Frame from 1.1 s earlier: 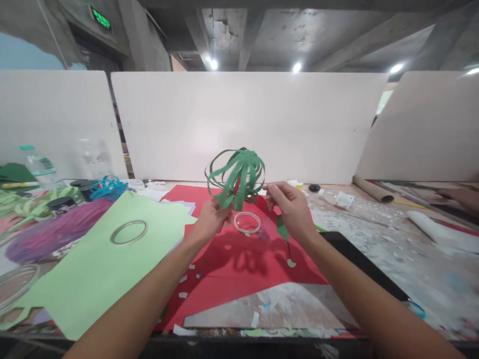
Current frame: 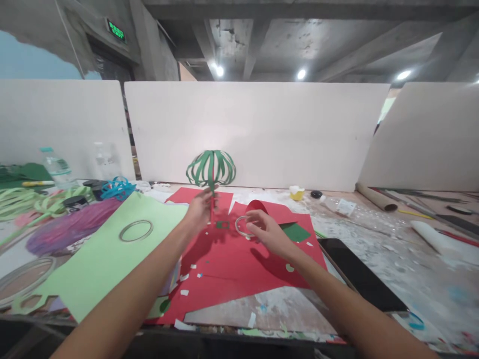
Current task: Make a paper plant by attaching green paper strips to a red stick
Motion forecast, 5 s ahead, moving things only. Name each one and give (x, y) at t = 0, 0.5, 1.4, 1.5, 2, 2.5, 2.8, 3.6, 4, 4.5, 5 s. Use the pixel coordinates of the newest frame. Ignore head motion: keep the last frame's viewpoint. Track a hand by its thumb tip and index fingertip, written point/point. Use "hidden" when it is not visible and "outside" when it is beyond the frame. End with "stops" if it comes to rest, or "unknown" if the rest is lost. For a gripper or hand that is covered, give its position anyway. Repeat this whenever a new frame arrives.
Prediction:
green paper plant with red stick: (212, 174) (108, 169) (96, 190) stops
thin white tape roll: (245, 225) (245, 225) (245, 225) (245, 225) (248, 226) (265, 218) stops
purple paper sheet: (174, 276) (174, 276) (174, 276) (174, 276) (174, 276) (174, 276) (174, 276) (174, 276) (174, 276) (174, 276) (164, 274)
left hand: (215, 190)/(216, 189) (98, 190)/(96, 186) (205, 277)/(209, 251) (208, 285)/(212, 257) (234, 241)/(235, 230) (235, 243)/(235, 236) (228, 234)/(230, 229) (184, 212)/(181, 203) (182, 241)/(182, 216) (175, 239)/(185, 226) (185, 249)/(185, 232)
right hand: (247, 222)/(246, 217) (239, 255)/(233, 248) (258, 259)/(253, 241) (263, 270)/(258, 251) (254, 240)/(254, 229) (267, 227)/(265, 221) (250, 245)/(250, 230) (251, 239)/(253, 235) (251, 237)/(254, 237) stops

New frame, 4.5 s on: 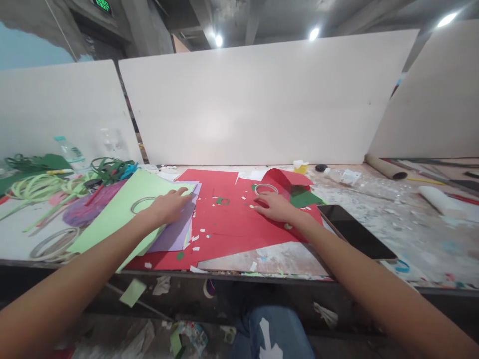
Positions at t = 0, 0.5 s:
left hand: (184, 210)/(193, 200) (194, 218)/(193, 205)

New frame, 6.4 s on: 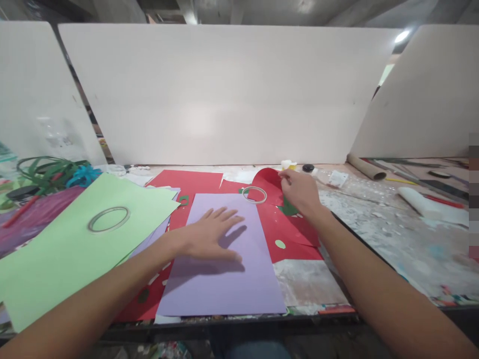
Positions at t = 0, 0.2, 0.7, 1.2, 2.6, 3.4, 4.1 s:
thin white tape roll: (254, 194) (254, 194) (264, 191) hidden hidden (270, 190) (270, 190)
purple paper sheet: (222, 259) (222, 259) (222, 259) (227, 252) (236, 299) (218, 270) (218, 270)
small clear ruler: hidden hidden hidden hidden (232, 223) (238, 221) (241, 230)
left hand: (240, 263)/(244, 221) (237, 308)/(252, 241) (234, 308)/(243, 235) (201, 320)/(220, 255) (231, 248)/(230, 232) (240, 241)/(242, 227) (245, 248)/(246, 218)
right hand: (285, 179)/(279, 176) (268, 187)/(264, 181) (270, 193)/(265, 192) (257, 194)/(249, 196) (248, 211)/(238, 210) (247, 216)/(243, 204) (250, 215)/(249, 207)

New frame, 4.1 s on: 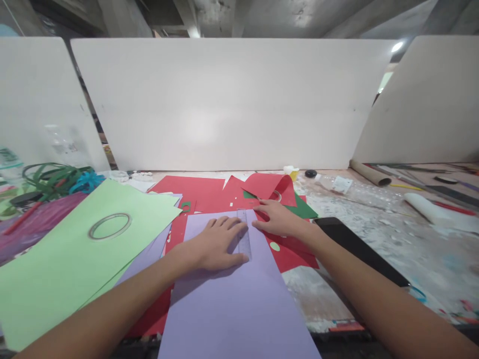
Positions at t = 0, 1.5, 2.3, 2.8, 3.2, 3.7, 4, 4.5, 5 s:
left hand: (250, 257)/(250, 225) (248, 259)/(250, 222) (248, 232)/(249, 218) (244, 213)/(248, 212) (245, 214)/(247, 216) (233, 210)/(237, 223) (250, 248)/(249, 221) (247, 261)/(249, 224) (247, 269)/(251, 227)
right hand: (254, 222)/(252, 213) (268, 215)/(262, 198) (251, 211)/(263, 206) (250, 213)/(264, 208) (249, 215)/(263, 211) (258, 211)/(252, 205) (252, 215)/(250, 209) (253, 216)/(251, 214) (254, 215)/(250, 215)

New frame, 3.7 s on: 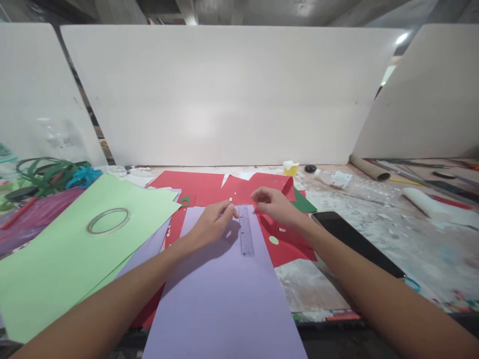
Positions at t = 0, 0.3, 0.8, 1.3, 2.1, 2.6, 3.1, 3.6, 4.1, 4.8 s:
left hand: (232, 205)/(236, 218) (249, 243)/(248, 216) (246, 256)/(248, 219) (246, 264)/(250, 222) (255, 256)/(251, 220) (255, 257)/(251, 220) unknown
right hand: (258, 206)/(251, 201) (251, 210)/(249, 205) (252, 212)/(250, 209) (253, 210)/(250, 211) (262, 188)/(257, 189) stops

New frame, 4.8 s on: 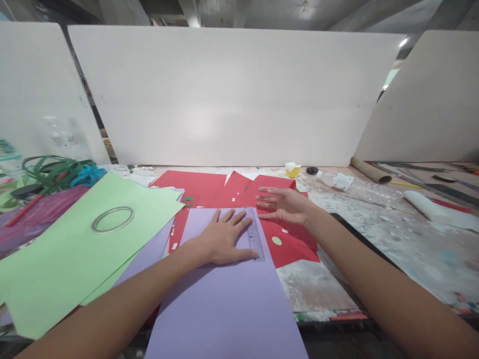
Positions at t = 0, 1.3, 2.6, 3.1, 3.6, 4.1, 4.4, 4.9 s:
right hand: (265, 190)/(261, 190) (265, 190)/(260, 190) (264, 192)/(258, 193) (261, 193)/(257, 194) (256, 214)/(250, 203) stops

